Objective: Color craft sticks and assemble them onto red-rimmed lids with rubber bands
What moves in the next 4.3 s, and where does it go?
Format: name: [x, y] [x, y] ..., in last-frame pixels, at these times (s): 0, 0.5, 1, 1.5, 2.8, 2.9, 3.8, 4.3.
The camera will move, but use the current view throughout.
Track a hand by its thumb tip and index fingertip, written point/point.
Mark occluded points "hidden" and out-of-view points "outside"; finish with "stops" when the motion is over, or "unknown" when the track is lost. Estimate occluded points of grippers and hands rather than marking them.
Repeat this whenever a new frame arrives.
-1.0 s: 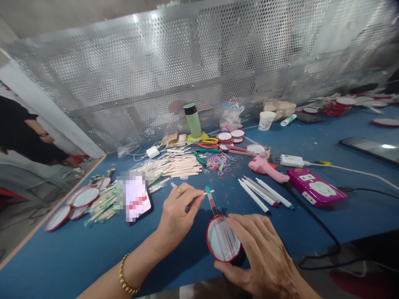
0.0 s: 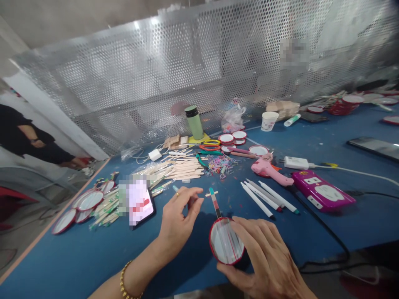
red-rimmed lid with colored stick and rubber bands: [226, 241] [227, 234] [223, 237] [221, 238] [215, 219] [215, 220] [217, 217] [217, 217]
left hand: [200, 198]/[203, 194] [219, 220]/[215, 230] [218, 221]/[210, 231] [216, 222]/[208, 230] [208, 206]/[204, 215] [208, 206]/[204, 215] [209, 207]/[206, 216] [212, 209]/[207, 218]
right hand: [223, 255]/[230, 228] [222, 245]/[229, 218] [243, 217]/[239, 196] [235, 183]/[242, 193] [217, 207]/[219, 218] [218, 208]/[219, 219] [221, 206]/[223, 218] [220, 205]/[221, 216]

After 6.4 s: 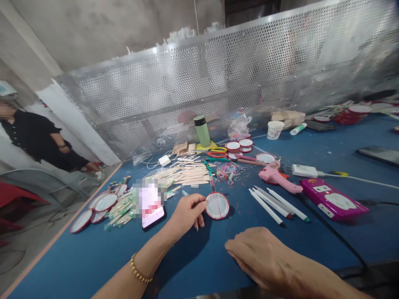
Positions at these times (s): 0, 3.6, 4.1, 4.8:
red-rimmed lid with colored stick and rubber bands: [217, 206] hidden hidden [85, 206]

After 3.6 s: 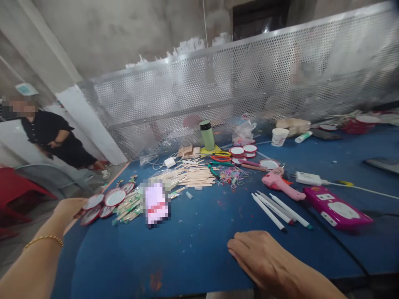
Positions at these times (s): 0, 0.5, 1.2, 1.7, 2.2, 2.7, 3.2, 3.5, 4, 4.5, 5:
red-rimmed white lid: [237, 150] [237, 150] [237, 150] [242, 150] [265, 246] [238, 231] [234, 229] [234, 228] [238, 228] [220, 252] [219, 260]
thin rubber band: hidden hidden hidden hidden hidden hidden hidden hidden [231, 195] [224, 205] [225, 214]

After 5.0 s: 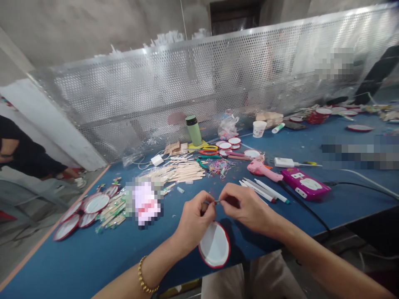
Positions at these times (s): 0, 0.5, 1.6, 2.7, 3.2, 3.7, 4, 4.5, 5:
red-rimmed white lid: [214, 244] [212, 241] [229, 206] [228, 230] [222, 219] [225, 208] [224, 208] [218, 204] [220, 208]
left hand: [214, 206]/[214, 211] [214, 208]/[213, 212] [223, 202]/[221, 210] [222, 216]/[231, 216] [209, 201]/[215, 200] [209, 202]/[210, 202] [210, 199]/[212, 199] [205, 198]/[208, 197] [209, 199]/[212, 199]
right hand: [224, 203]/[222, 208] [233, 215]/[229, 219] [230, 206]/[228, 186] [224, 237]/[227, 222] [231, 209]/[224, 207] [218, 215]/[211, 224] [219, 217]/[215, 214] [220, 220]/[218, 210] [224, 218]/[217, 205]

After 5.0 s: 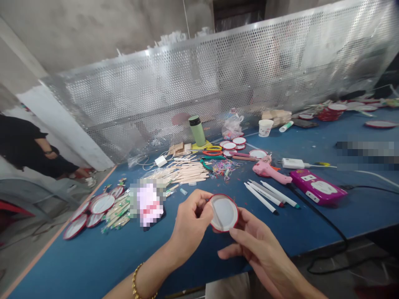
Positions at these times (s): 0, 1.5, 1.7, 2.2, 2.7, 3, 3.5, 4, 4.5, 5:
red-rimmed white lid: [223, 213] [217, 204] [218, 205] [218, 206] [222, 210] [231, 213] [233, 215] stops
thin rubber band: hidden [212, 212] [213, 213] [214, 212] [218, 215] [228, 215] stops
left hand: [212, 203]/[215, 203] [206, 197]/[208, 197] [207, 198]/[208, 196] [206, 201]/[209, 199] [211, 203]/[214, 201] [214, 195]/[219, 194] [221, 202]/[221, 201] [223, 203]/[221, 203] stops
right hand: [227, 224]/[220, 209] [227, 222]/[221, 232] [225, 225]/[221, 235] [223, 224]/[223, 237] [233, 207]/[230, 199] [233, 204]/[226, 203] [233, 203]/[226, 202] [235, 202]/[226, 200] stops

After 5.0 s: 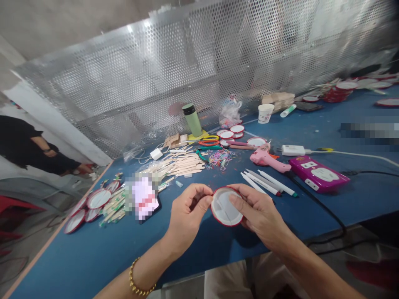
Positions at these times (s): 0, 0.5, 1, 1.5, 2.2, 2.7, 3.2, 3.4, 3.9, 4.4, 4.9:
red-rimmed white lid: [228, 207] [227, 205] [228, 206] [229, 199] [225, 228] [228, 238] [223, 208] [215, 202] [209, 198] stops
thin rubber band: [222, 207] [222, 206] [223, 207] [225, 201] [221, 229] [224, 237] [216, 211] hidden hidden hidden hidden
left hand: [213, 195]/[212, 197] [213, 194]/[212, 195] [212, 194]/[211, 199] [209, 195]/[211, 195] [218, 209]/[217, 221] [222, 214]/[219, 227] [213, 204]/[217, 205] [208, 205]/[213, 198] [204, 203]/[209, 190] [205, 200]/[209, 189] [203, 203]/[209, 190]
right hand: [227, 193]/[218, 190] [226, 192]/[219, 192] [227, 193]/[219, 191] [232, 190]/[226, 189] [229, 207]/[222, 214] [231, 218]/[230, 229] [238, 152]/[233, 154] [223, 151]/[219, 153] [226, 151]/[223, 153] [228, 151]/[226, 152] [230, 151]/[227, 152]

